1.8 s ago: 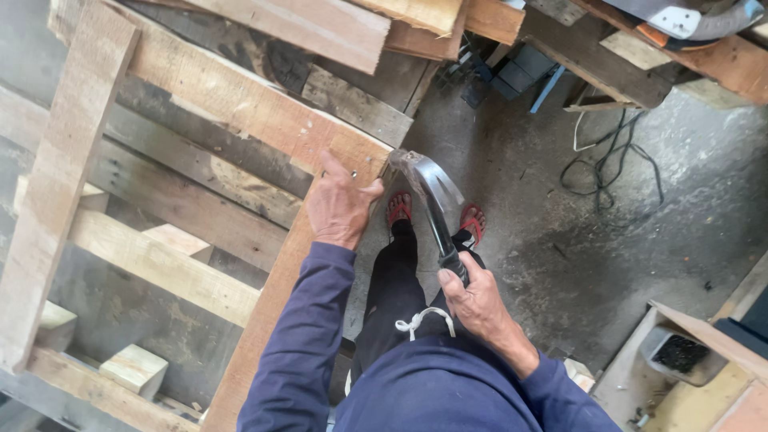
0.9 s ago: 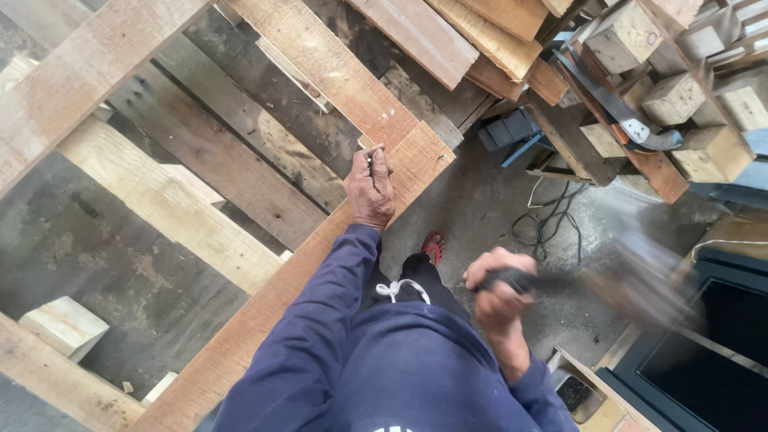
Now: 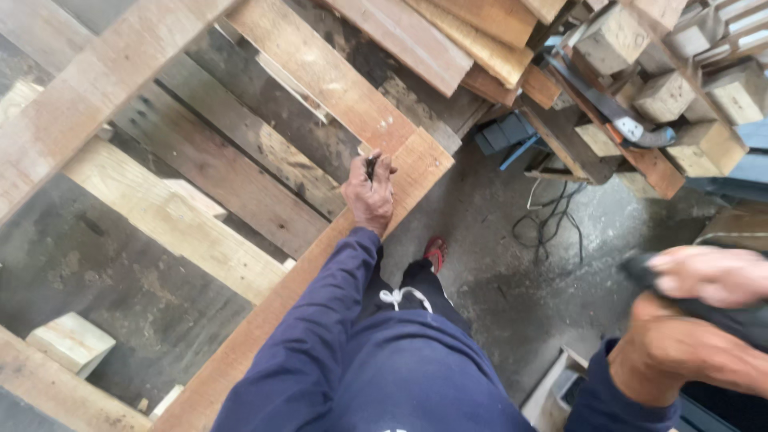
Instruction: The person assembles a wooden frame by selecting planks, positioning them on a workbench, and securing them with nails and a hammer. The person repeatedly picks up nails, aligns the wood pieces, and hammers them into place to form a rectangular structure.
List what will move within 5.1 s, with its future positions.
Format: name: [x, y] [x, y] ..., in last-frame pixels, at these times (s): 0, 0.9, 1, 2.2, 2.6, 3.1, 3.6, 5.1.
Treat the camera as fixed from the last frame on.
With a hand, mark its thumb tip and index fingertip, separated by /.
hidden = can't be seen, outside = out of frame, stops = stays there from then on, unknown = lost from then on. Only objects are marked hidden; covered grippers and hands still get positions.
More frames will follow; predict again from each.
claw hammer with black handle: [714, 310] [450, 218] [406, 220] [221, 424] [198, 428] outside outside [132, 429]
bunch of dark nails: [371, 166] [349, 253] [341, 295] outside outside outside outside hidden
left hand: [386, 155]/[380, 150] [320, 236]/[323, 219] [306, 284]/[310, 274] outside outside outside outside outside
right hand: [566, 269]/[546, 264] [463, 255]/[469, 259] [440, 256]/[443, 254] outside/[273, 427] outside/[254, 428] outside outside outside/[192, 426]

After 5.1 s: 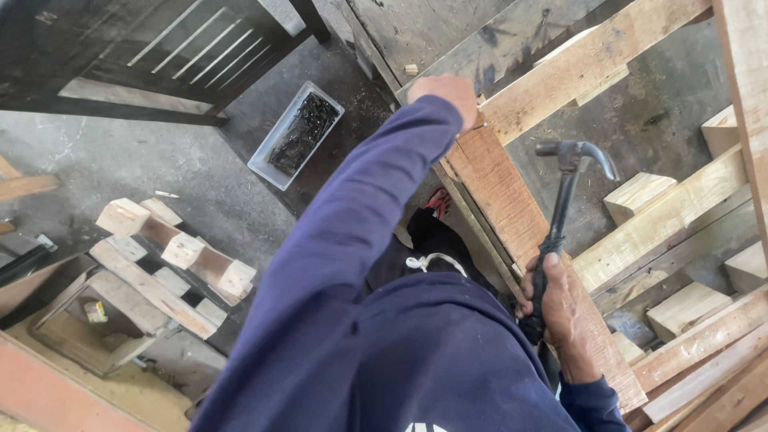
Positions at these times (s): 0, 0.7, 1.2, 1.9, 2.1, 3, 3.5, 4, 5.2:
claw hammer with black handle: [559, 218] [511, 240] [510, 237] [486, 224] [464, 242] [525, 207] [541, 208] [563, 176] [513, 197]
left hand: [458, 105]/[451, 109] [496, 89]/[492, 94] [501, 91]/[500, 92] [486, 93]/[486, 96] [470, 100]/[468, 102] [426, 130]/[410, 111] [426, 131]/[412, 123] [424, 129]/[414, 127] [422, 113]/[425, 128]
right hand: [552, 254]/[529, 268] [506, 291]/[510, 291] [526, 283]/[541, 265] [500, 263]/[516, 254] [493, 281]/[503, 257] [529, 239]/[516, 253] [532, 265]/[520, 255] [547, 237]/[534, 233] [506, 237]/[506, 241]

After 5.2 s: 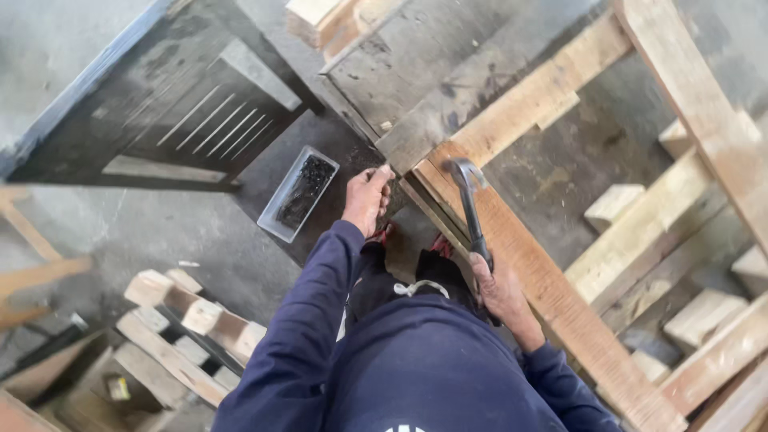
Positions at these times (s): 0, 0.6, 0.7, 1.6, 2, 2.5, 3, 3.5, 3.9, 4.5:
claw hammer with black handle: [473, 222] [661, 383] [665, 403] [678, 406] [728, 352] outside outside outside [746, 202] [683, 278]
left hand: [388, 165]/[392, 176] [575, 203]/[559, 199] [582, 204]/[566, 202] [590, 205]/[574, 200] [594, 209]/[573, 206] [591, 223]/[579, 219] [575, 223]/[569, 215] [570, 224]/[565, 215] [572, 221]/[568, 214] [590, 207]/[588, 194]
right hand: [474, 256]/[476, 261] [637, 394]/[620, 403] [645, 413]/[627, 422] [659, 421]/[643, 429] [725, 390]/[740, 413] outside/[741, 291] outside outside/[750, 201] [731, 236]/[721, 244] [692, 316]/[680, 325]

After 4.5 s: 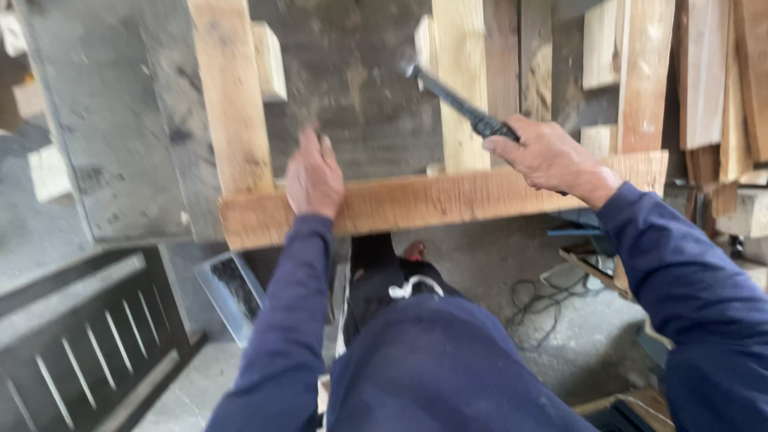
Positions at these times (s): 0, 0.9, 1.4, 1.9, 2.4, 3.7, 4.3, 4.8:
claw hammer with black handle: [466, 110] [544, 345] [451, 319] [483, 328] [669, 245] [517, 270] [498, 290] [502, 289]
bunch of dark nails: hidden hidden hidden [362, 259] hidden hidden [466, 271] [473, 234]
left hand: [325, 140]/[316, 126] [452, 219]/[439, 208] [427, 205]/[433, 202] [357, 235]/[366, 227] [363, 169]/[372, 172] [457, 276]/[465, 277] [470, 249]/[475, 262] [492, 238]/[490, 232]
right hand: [493, 147]/[506, 152] [529, 380]/[527, 378] [479, 355]/[485, 335] [505, 370]/[513, 344] [645, 263]/[634, 270] [497, 303]/[500, 305] [478, 326]/[483, 326] [488, 330]/[485, 330]

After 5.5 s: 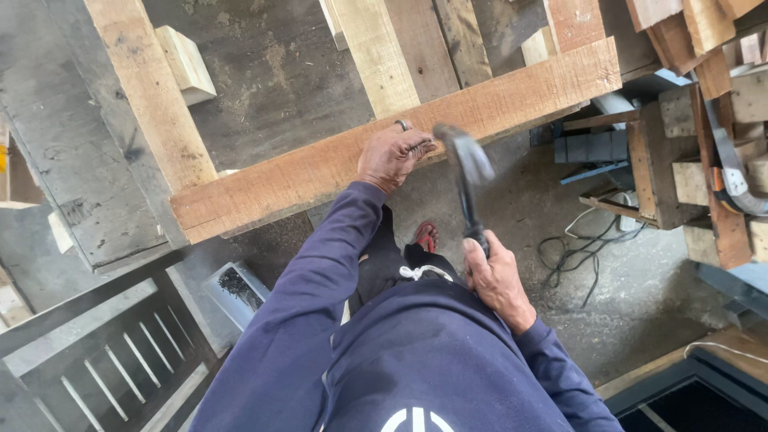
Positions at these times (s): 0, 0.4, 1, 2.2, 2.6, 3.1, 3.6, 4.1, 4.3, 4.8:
claw hammer with black handle: [468, 202] [475, 206] [521, 252] [468, 195] [466, 180] outside [505, 31] stops
bunch of dark nails: [419, 146] [356, 134] [349, 130] [347, 128] [354, 117] hidden hidden hidden hidden hidden
pinkish plank with white streak: [654, 12] [654, 12] [654, 12] [654, 12] [654, 12] [654, 12] [654, 12] [654, 12] [654, 12] outside
left hand: [433, 147]/[432, 138] [365, 113]/[359, 97] [358, 116]/[355, 108] [354, 112]/[356, 108] [364, 99]/[369, 98] outside/[400, 16] outside outside outside outside
right hand: [470, 243]/[472, 256] [475, 242]/[473, 254] [478, 260]/[474, 252] [474, 227]/[476, 243] [466, 205]/[467, 224] [506, 27]/[525, 14] outside outside outside outside

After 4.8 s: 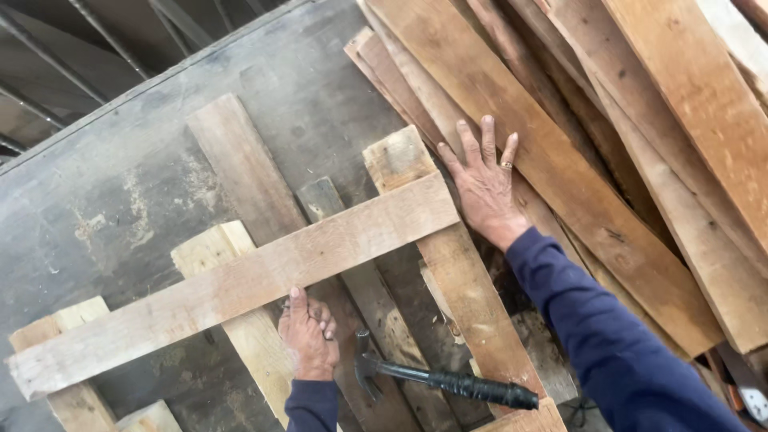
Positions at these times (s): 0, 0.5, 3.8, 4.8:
long pale wooden plank: [246, 282] [250, 281] [287, 259] [206, 293]
pinkish plank with white streak: [462, 144] [488, 145] hidden [506, 248]
left hand: [295, 283]/[302, 292] [292, 282]/[298, 293] [191, 335]/[204, 343] [165, 303]/[142, 276]
right hand: [477, 176]/[449, 143] [458, 166]/[456, 156] unknown

